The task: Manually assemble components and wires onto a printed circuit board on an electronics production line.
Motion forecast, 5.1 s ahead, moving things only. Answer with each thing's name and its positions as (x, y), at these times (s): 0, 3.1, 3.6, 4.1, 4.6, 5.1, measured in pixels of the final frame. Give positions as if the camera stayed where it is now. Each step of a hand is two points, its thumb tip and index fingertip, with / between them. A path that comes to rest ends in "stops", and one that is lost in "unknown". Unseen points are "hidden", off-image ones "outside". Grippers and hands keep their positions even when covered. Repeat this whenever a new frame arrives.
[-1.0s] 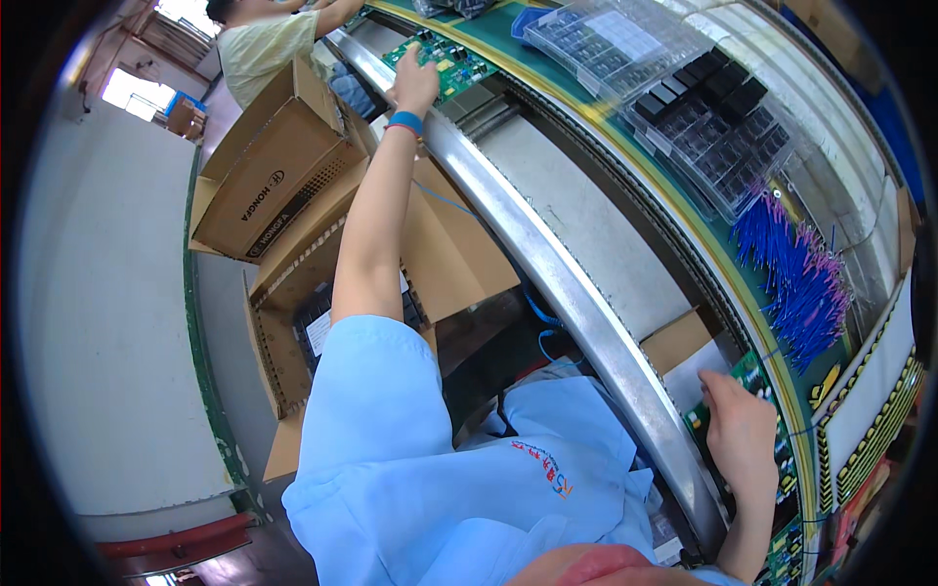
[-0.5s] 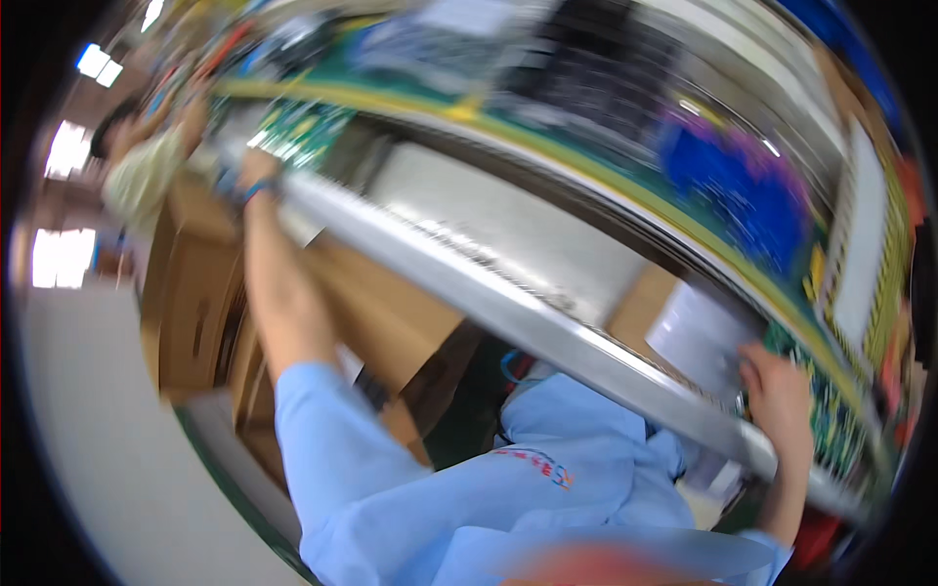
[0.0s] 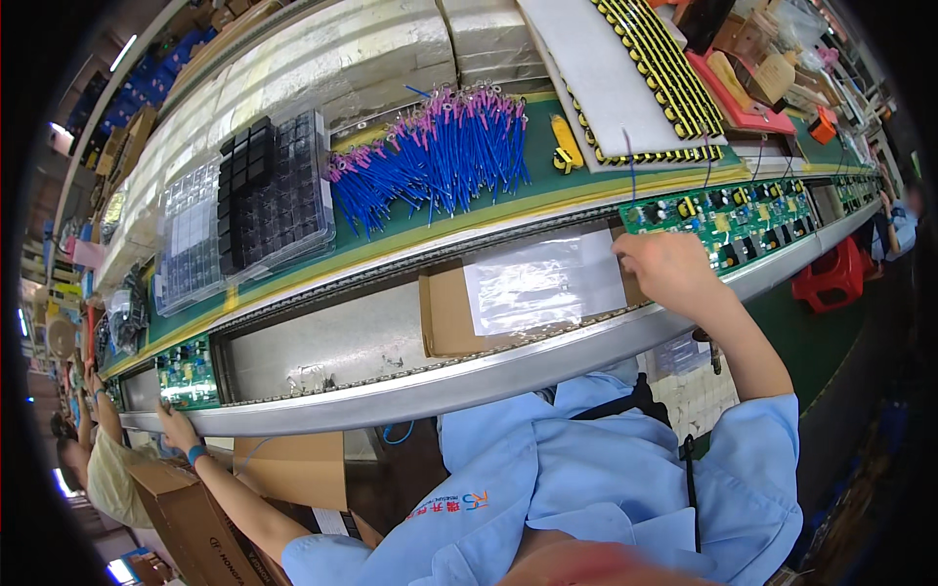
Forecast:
green circuit board: (173, 377) (457, 305) stops
green circuit board: (199, 372) (568, 266) stops
blue wire with ring terminal: hidden (462, 138) (491, 150) (467, 152) (472, 162) (476, 171)
yellow and black transformer: hidden hidden hidden (646, 58) (633, 196) (600, 224)
left hand: (170, 407)/(158, 393) (480, 216)/(494, 203) (518, 235)/(524, 224) (505, 236)/(513, 219) (504, 242)/(514, 224) (509, 208)/(514, 195)

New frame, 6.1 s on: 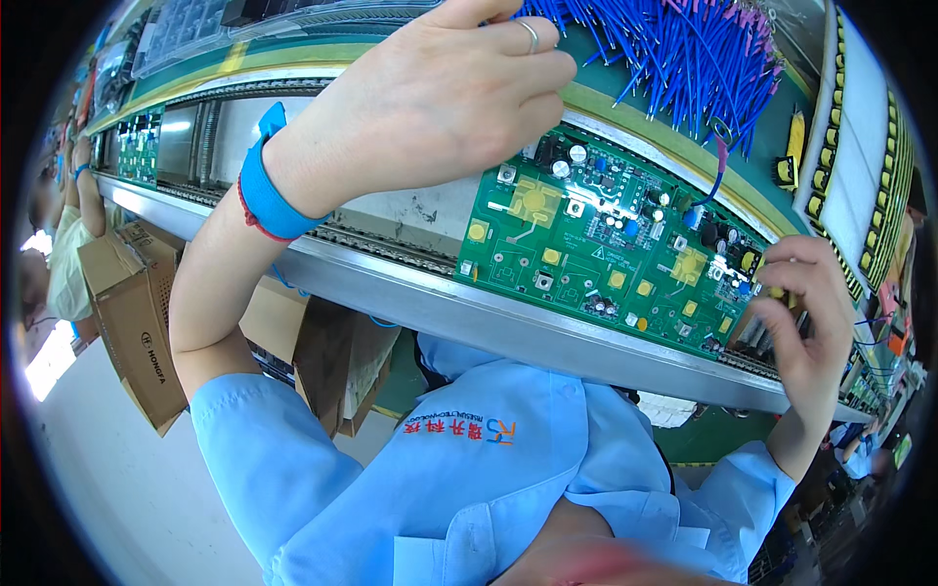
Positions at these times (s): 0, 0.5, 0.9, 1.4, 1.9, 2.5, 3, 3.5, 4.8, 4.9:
blue wire with ring terminal: hidden hidden (524, 115) (518, 76) stops
yellow and black transformer: (780, 290) (646, 203) (643, 200) stops
black relay: hidden hidden hidden hidden hidden hidden hidden (691, 344) (674, 323) (674, 323)
black relay: hidden hidden hidden hidden hidden hidden hidden (709, 373) (744, 380) (744, 382)
left hand: (529, 74)/(525, 65) (501, 71)/(508, 56) (442, 53)/(450, 37) (496, 29)/outside outside unknown
right hand: (762, 305)/(766, 274) (665, 232)/(640, 192) (666, 227)/(648, 182) (664, 213)/(647, 169) outside outside unknown

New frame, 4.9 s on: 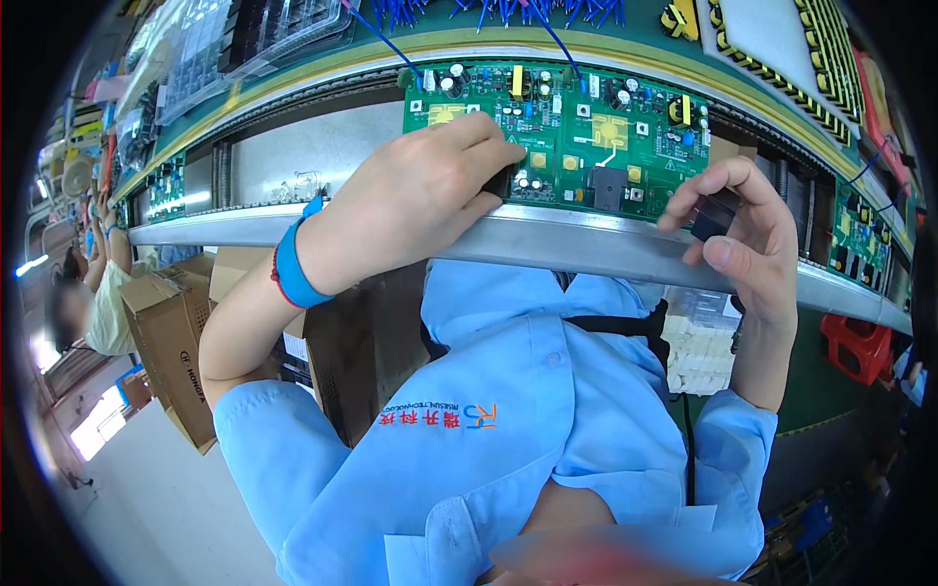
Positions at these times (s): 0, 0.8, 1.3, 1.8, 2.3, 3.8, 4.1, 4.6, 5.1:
green circuit board: (482, 132) (482, 132) (482, 132) (482, 132) (482, 132) (722, 168) (752, 167) (845, 227) (880, 224)
green circuit board: (633, 146) (633, 146) (633, 146) (633, 146) (633, 146) (812, 213) (824, 200) hidden hidden
green circuit board: (154, 197) (154, 197) (154, 197) (154, 197) (154, 197) (154, 197) (154, 197) (154, 197) (175, 194)
green circuit board: (171, 190) (171, 190) (171, 190) (171, 190) (171, 190) (171, 190) (171, 190) (171, 190) (199, 180)
blue wire with ring terminal: (557, 35) (557, 35) (557, 35) (557, 35) (557, 35) (807, 125) hidden hidden hidden
blue wire with ring terminal: (384, 38) (384, 38) (384, 38) (384, 38) (384, 38) (683, 52) hidden hidden hidden
yellow and black transformer: (680, 111) (680, 111) (680, 111) (680, 111) (680, 111) (841, 194) hidden hidden hidden
yellow and black transformer: (519, 82) (519, 82) (519, 82) (519, 82) (519, 82) (764, 146) hidden hidden hidden
black relay: (608, 188) (608, 188) (608, 188) (608, 188) (608, 188) (805, 243) hidden hidden hidden
black relay: (714, 217) (664, 196) (671, 198) (668, 199) (667, 198) (831, 255) hidden hidden hidden
black relay: (498, 179) (495, 174) (495, 174) (495, 174) (495, 174) (753, 224) hidden hidden hidden
black relay: hidden (404, 169) (426, 173) (436, 177) (433, 173) (711, 209) hidden hidden hidden
left hand: (479, 201)/(514, 155) (416, 197)/(428, 120) (419, 198)/(439, 143) (423, 204)/(445, 150) (419, 200)/(446, 146) (640, 160)/(701, 130) (179, 26)/outside (142, 225)/(138, 224) (181, 205)/(177, 207)
right hand: (703, 252)/(694, 191) (674, 225)/(650, 151) (676, 228)/(661, 157) (671, 232)/(662, 156) (679, 234)/(669, 163) (660, 238)/(661, 221) (709, 226)/(703, 208) (809, 226)/(806, 214) (846, 205)/(848, 196)

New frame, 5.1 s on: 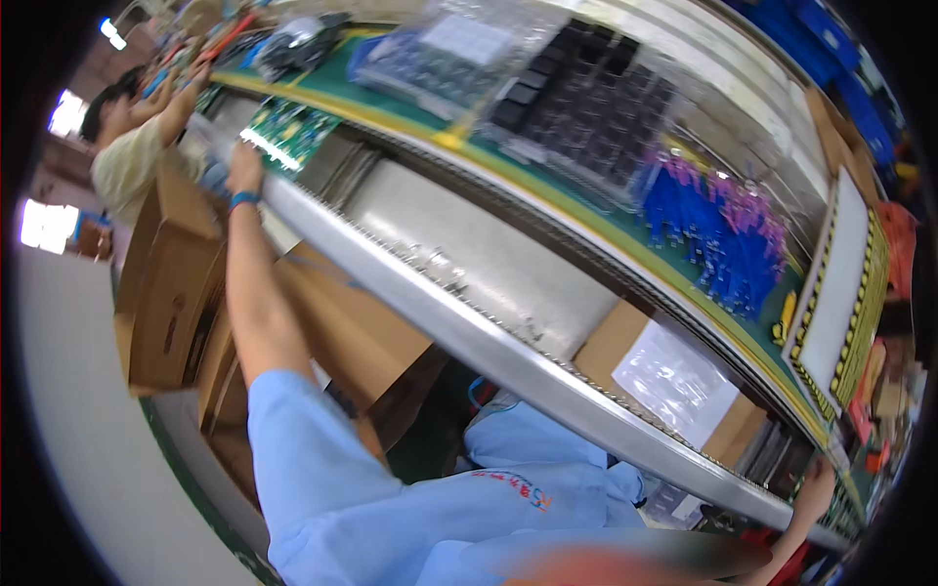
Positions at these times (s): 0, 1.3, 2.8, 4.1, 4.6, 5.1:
green circuit board: (270, 126) (604, 313) (629, 341) stops
green circuit board: (306, 139) (681, 380) (707, 397) stops
black relay: hidden hidden hidden (721, 453) (704, 433) (728, 457)
black relay: hidden hidden hidden (629, 382) (673, 416) (673, 416)
black relay: hidden hidden hidden (617, 368) (623, 339) (589, 349)
left hand: (261, 138)/(254, 135) (578, 404)/(620, 370) unknown
right hand: (816, 473)/(820, 465) (621, 54)/(620, 28) (676, 437)/(696, 390) (703, 477)/(722, 443) (701, 455)/(715, 409) (718, 460)/(743, 418)

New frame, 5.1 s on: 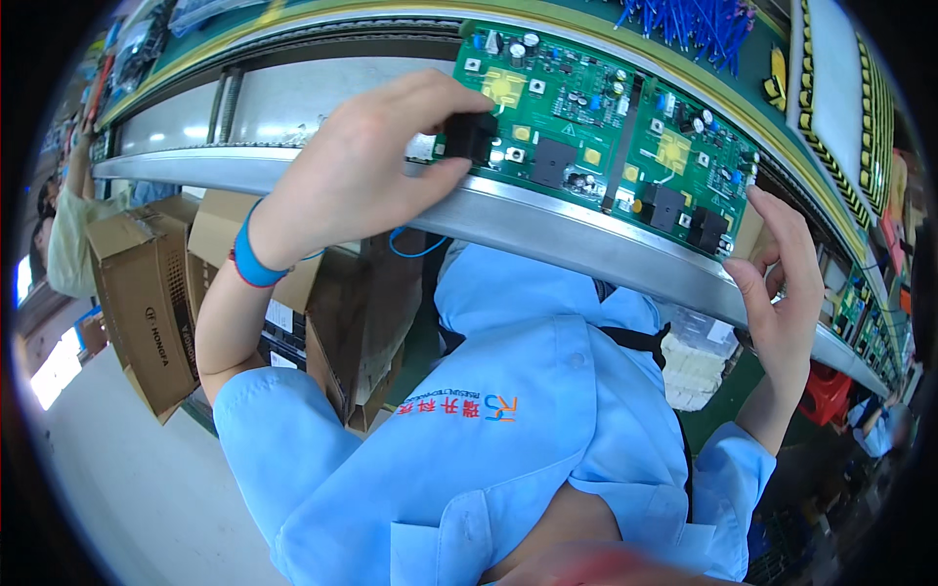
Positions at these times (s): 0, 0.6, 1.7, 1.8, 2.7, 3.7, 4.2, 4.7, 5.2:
blue wire with ring terminal: hidden hidden outside outside outside (757, 73) (745, 48) (761, 79) (761, 79)
yellow and black transformer: hidden hidden (862, 178) (861, 176) (874, 189) (770, 185) stops
yellow and black transformer: hidden hidden hidden hidden hidden hidden (810, 192) (815, 202) (695, 118)
black relay: (469, 138) (482, 160) (576, 178) stops
left hand: (446, 160)/(486, 103) (459, 187)/(500, 140) outside outside outside/(668, 2) (728, 95)/(743, 95) (720, 115)/(716, 112) (735, 44)/(755, 54) outside
right hand: (732, 261)/(750, 194) (788, 194)/(807, 145) (856, 185)/(869, 168) (856, 184)/(869, 167) (866, 190)/(878, 173) (770, 205)/(779, 176) (795, 207)/(796, 165) (810, 216)/(803, 187) (709, 146)/(701, 89)

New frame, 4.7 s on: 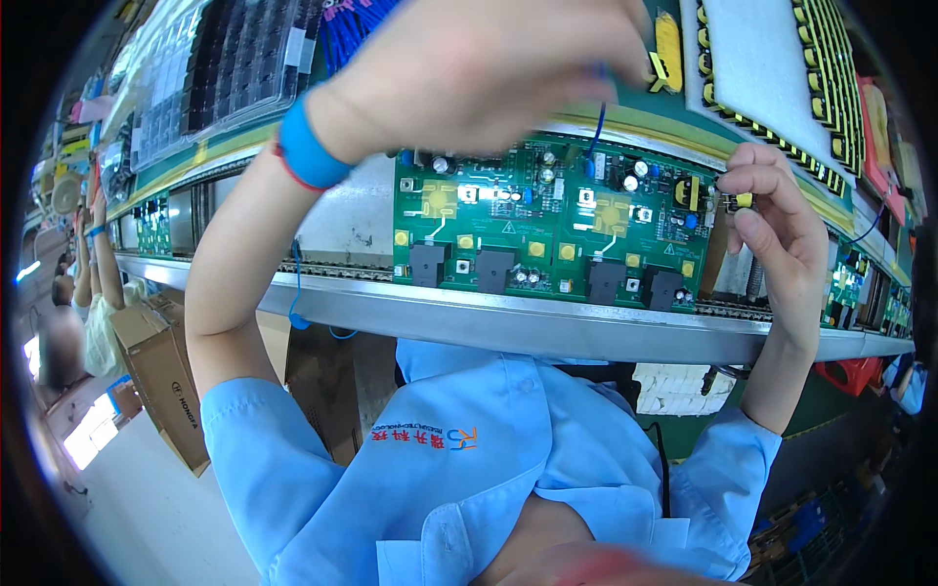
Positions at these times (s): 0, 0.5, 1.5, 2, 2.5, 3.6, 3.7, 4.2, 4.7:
green circuit board: (478, 217) (478, 217) (478, 217) (478, 217) (478, 217) (664, 222) (691, 233) (767, 248) (843, 258)
green circuit board: (638, 227) (638, 227) (638, 227) (638, 227) (638, 227) (780, 274) (799, 287) (835, 296) hidden
blue wire with ring terminal: (601, 117) (601, 117) (601, 117) (601, 117) (601, 117) (801, 175) (822, 198) hidden hidden
blue wire with ring terminal: hidden hidden (400, 149) (403, 150) (391, 156) (611, 100) (655, 107) hidden hidden
yellow and black transformer: (689, 192) (689, 192) (689, 192) (689, 192) (689, 192) (816, 248) (832, 259) hidden hidden
yellow and black transformer: (740, 199) (532, 163) (511, 164) (511, 164) (511, 164) (722, 199) (750, 213) hidden hidden
black relay: (604, 280) (604, 280) (604, 280) (604, 280) (604, 280) (770, 316) (790, 327) hidden hidden
black relay: (663, 289) (663, 289) (663, 289) (663, 289) (663, 289) (798, 324) (814, 334) hidden hidden
black relay: (494, 270) (494, 270) (494, 270) (494, 270) (494, 270) (694, 288) (722, 296) hidden hidden
black relay: (428, 264) (428, 264) (428, 264) (428, 264) (428, 264) (637, 271) (669, 277) hidden hidden
left hand: (552, 50)/(577, 51) (380, 34)/(385, 27) (402, 126)/(393, 128) (396, 110)/(385, 112) (396, 131)/(398, 118) (577, 205)/(584, 205) (603, 219)/(613, 215) (245, 149)/(250, 102) (139, 250)/(135, 246)
right hand: (734, 219)/(720, 184) (566, 184)/(520, 131) unknown

